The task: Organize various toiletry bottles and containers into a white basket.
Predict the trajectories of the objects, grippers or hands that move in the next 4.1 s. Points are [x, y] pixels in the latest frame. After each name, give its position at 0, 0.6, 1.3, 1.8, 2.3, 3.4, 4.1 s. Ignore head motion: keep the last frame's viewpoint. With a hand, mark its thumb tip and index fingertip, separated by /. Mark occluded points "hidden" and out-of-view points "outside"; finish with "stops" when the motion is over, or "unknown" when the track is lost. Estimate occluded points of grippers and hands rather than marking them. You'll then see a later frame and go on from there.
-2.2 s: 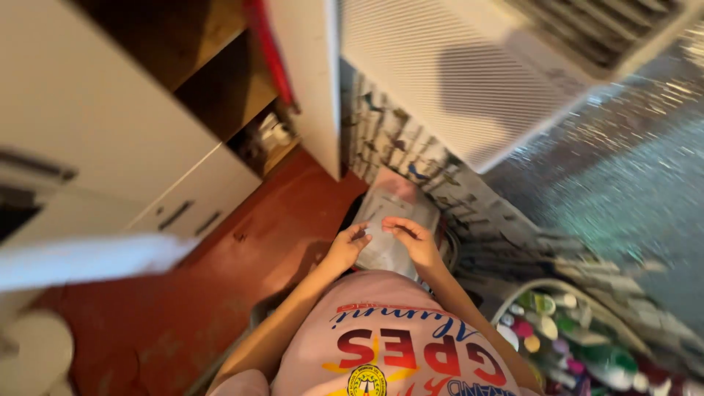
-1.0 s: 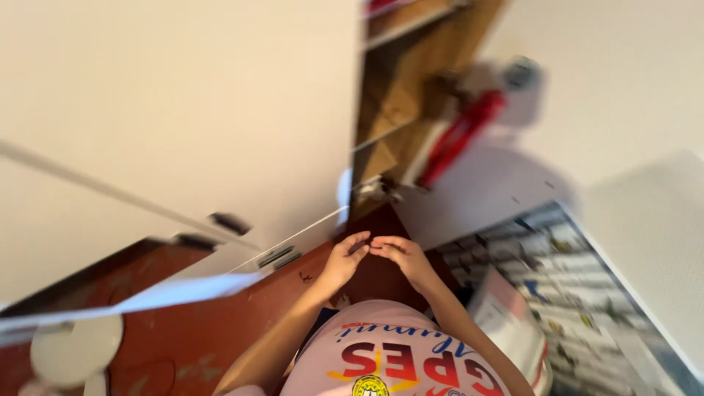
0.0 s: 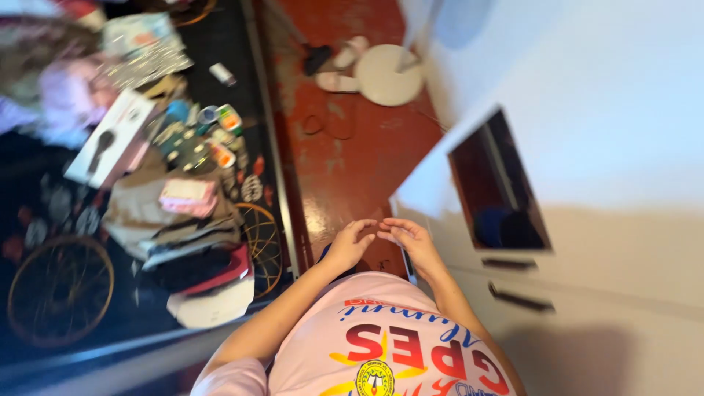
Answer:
left hand: [372, 237]/[373, 223] [301, 118]/[297, 107] [261, 67]/[253, 65] [241, 114]/[236, 116] [238, 125]/[234, 128] [236, 146]/[229, 155] [232, 156]/[234, 164]
right hand: [394, 230]/[385, 223] [323, 105]/[317, 106] [258, 35]/[253, 43] [220, 57]/[219, 65] [209, 78]/[210, 85] [220, 126]/[216, 141] [231, 128]/[220, 141]

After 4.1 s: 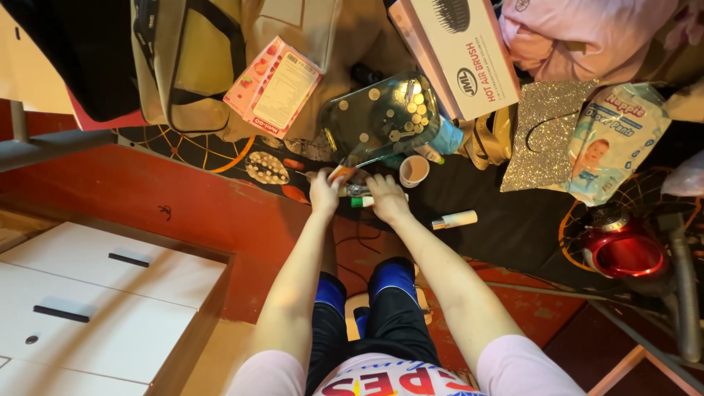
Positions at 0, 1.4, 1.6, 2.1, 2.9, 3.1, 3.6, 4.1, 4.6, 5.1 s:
white OFF bottle with green cap: [368, 201] [372, 233] [359, 237] [337, 232] [327, 234] [326, 239] [309, 230] [320, 238] [346, 250] [369, 267]
OFF lotion tube with orange cap: [342, 174] [378, 192] [364, 198] [353, 200] [350, 204] [351, 209] [329, 198] [343, 210] [383, 222] [415, 245]
clear bottle with yellow cap: [355, 189] [353, 203] [354, 198] [341, 196] [338, 201] [338, 204] [317, 195] [331, 205] [366, 209] [397, 226]
dark transparent container of coins: [378, 119] [378, 119] [378, 119] [378, 119] [365, 130] [362, 140] [318, 154] stops
small teal bottle: hidden hidden hidden hidden hidden hidden [375, 193] [382, 180] [452, 211] [495, 235]
left hand: [342, 176]/[332, 169] [380, 236]/[363, 194] [371, 227]/[356, 189] [341, 215]/[350, 195] [332, 220]/[342, 193] [329, 226]/[343, 197] [310, 218]/[323, 191] [325, 225]/[337, 202] [357, 244]/[371, 206] [385, 261]/[399, 223]
right hand: [376, 201]/[366, 177] [361, 236]/[365, 195] [352, 247]/[381, 180] [376, 198]/[374, 185] [374, 160]/[384, 158] [368, 168]/[369, 171] [333, 193]/[347, 186] [374, 190]/[379, 177] [474, 203]/[440, 209] [495, 240]/[489, 225]

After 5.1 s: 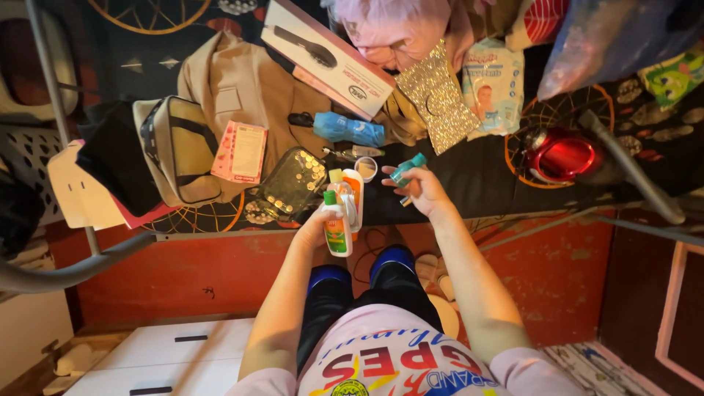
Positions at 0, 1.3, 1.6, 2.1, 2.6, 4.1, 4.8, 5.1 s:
white OFF bottle with green cap: [336, 228] [382, 227] [437, 220] [608, 273] outside outside outside outside
OFF lotion tube with orange cap: [354, 197] [405, 205] [469, 208] [646, 277] outside outside outside outside
clear bottle with yellow cap: [342, 192] [396, 199] [464, 198] [650, 266] outside outside outside outside
small teal bottle: [408, 169] [487, 183] [558, 231] outside outside outside outside hidden
slim white bottle with silver cap: [409, 199] [474, 168] [547, 216] outside outside outside outside hidden
left hand: [337, 214]/[345, 191] [391, 214]/[394, 202] [453, 211]/[455, 210] [637, 269]/[633, 273] outside outside outside outside
right hand: [407, 172]/[402, 165] [488, 169]/[481, 160] [569, 220]/[566, 205] outside outside outside outside outside

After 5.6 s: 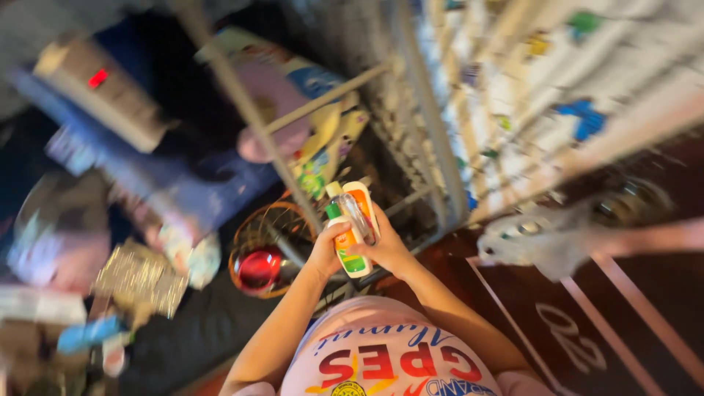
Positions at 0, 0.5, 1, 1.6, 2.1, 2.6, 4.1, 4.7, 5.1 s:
white OFF bottle with green cap: [349, 244] [278, 298] [207, 361] outside outside outside outside outside outside
OFF lotion tube with orange cap: [364, 209] [262, 280] [180, 363] outside outside outside outside outside outside
clear bottle with yellow cap: [351, 212] [250, 266] [170, 355] outside outside outside outside outside outside
tiny dropper bottle with label: hidden hidden [116, 339] [116, 339] [116, 339] [116, 339] [105, 349] [91, 352] [96, 354]
left hand: [346, 225]/[356, 214] [265, 279]/[237, 266] [184, 361]/[169, 371] outside outside outside outside outside outside
right hand: [354, 243]/[368, 199] [279, 315]/[260, 270] [203, 372]/[187, 346] outside outside/[98, 395] [103, 353]/[98, 352] [99, 357]/[95, 350] [95, 359]/[89, 355] outside

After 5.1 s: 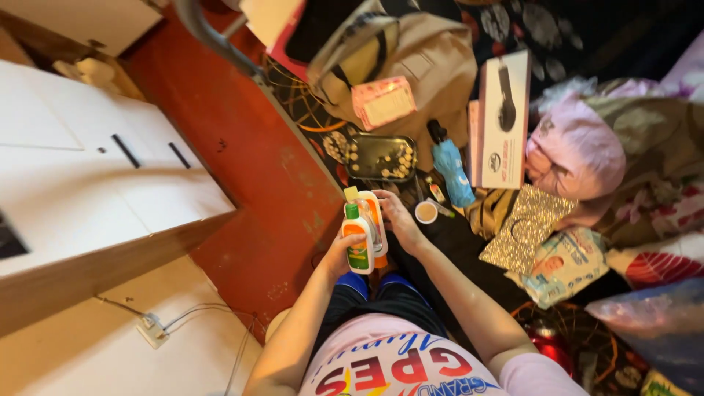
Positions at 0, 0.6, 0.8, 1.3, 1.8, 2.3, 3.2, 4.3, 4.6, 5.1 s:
white OFF bottle with green cap: [356, 242] [235, 189] [180, 155] [90, 70] outside outside outside outside outside outside
OFF lotion tube with orange cap: [374, 225] [214, 168] [146, 145] [56, 67] outside outside outside outside outside outside
clear bottle with yellow cap: [363, 217] [211, 158] [154, 138] [65, 55] outside outside outside outside outside outside
left hand: [362, 236]/[368, 217] [209, 171]/[205, 144] [118, 135]/[137, 113] [42, 67]/[55, 55] outside outside outside outside outside outside
right hand: [386, 201]/[374, 194] [224, 206]/[231, 152] [165, 172]/[169, 138] [71, 71]/[82, 60] outside outside outside outside outside outside

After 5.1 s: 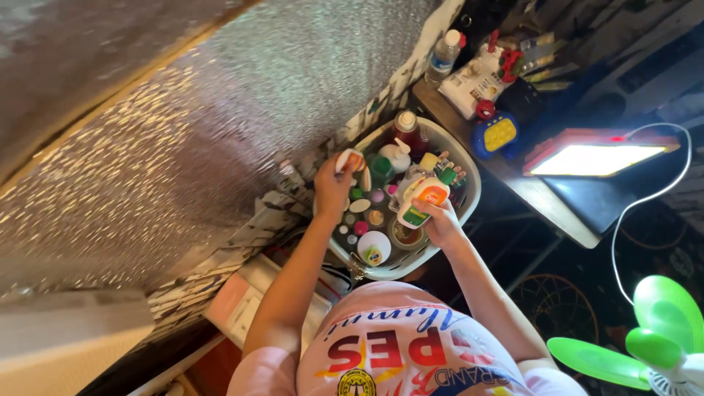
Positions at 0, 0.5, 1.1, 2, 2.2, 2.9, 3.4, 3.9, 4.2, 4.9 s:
white OFF bottle with green cap: [424, 201] [431, 197] [435, 206] [415, 207] [411, 208] [411, 214] [371, 208] [351, 161] [349, 169] [353, 173]
OFF lotion tube with orange cap: [351, 167] [355, 166] [356, 168] [348, 191] [347, 192] [344, 209] [327, 245] [310, 254] [307, 257] [304, 256]
clear bottle with yellow cap: [412, 184] [417, 180] [421, 187] [402, 188] [397, 191] [389, 199] [348, 206] [316, 204] [311, 206] [305, 204]
left hand: [351, 163]/[344, 153] [355, 167]/[354, 160] [355, 169]/[352, 165] [323, 167]/[329, 169] [328, 168]/[330, 163] [345, 179]/[337, 176] [356, 197]/[340, 187] [320, 199]/[315, 195] [315, 203]/[310, 200] [310, 203]/[305, 202]
right hand: [417, 202]/[417, 186] [423, 198]/[422, 182] [427, 206]/[425, 190] [408, 206]/[407, 191] [405, 208]/[404, 195] [404, 212]/[391, 190] [366, 208]/[360, 196] [351, 170]/[347, 148] [358, 165]/[344, 160] [357, 171]/[344, 163]

